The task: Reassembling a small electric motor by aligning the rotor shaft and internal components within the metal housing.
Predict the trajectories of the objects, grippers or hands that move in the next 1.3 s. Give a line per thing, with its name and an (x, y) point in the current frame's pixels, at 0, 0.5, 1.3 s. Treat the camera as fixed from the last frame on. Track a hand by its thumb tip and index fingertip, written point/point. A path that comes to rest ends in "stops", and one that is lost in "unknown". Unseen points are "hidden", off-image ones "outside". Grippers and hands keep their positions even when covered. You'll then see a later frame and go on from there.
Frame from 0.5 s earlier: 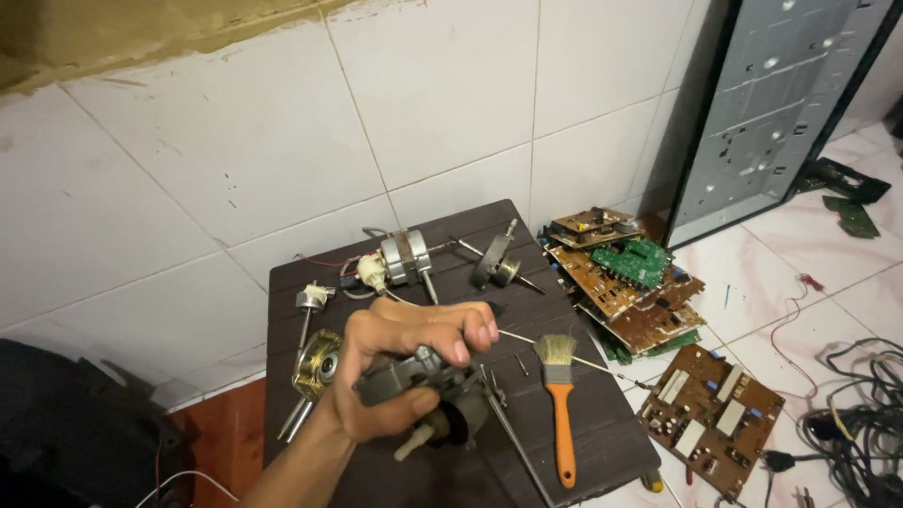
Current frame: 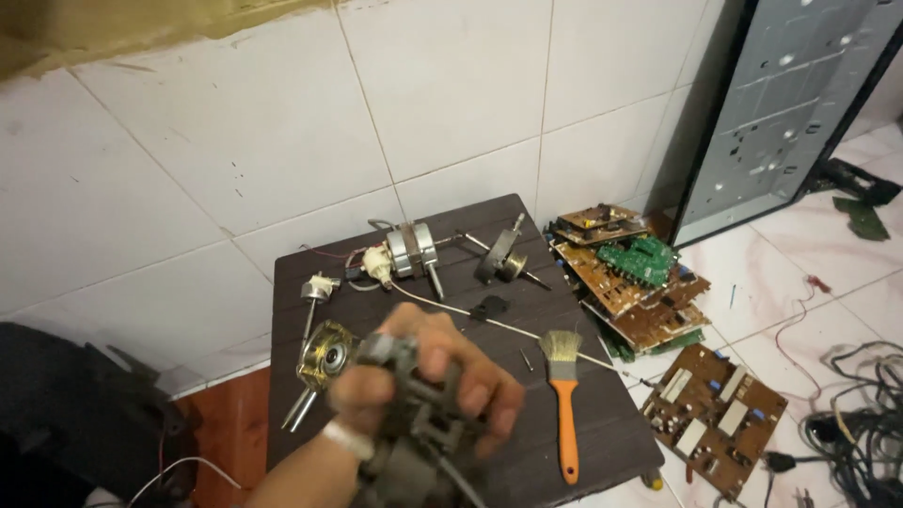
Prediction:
grey metal motor housing: (413, 428) (424, 336) (421, 357)
long screwdriver with black and yellow handle: hidden (637, 480) (611, 428)
left hand: (388, 401)/(428, 379) (409, 318)/(444, 277) (420, 344)/(438, 311)

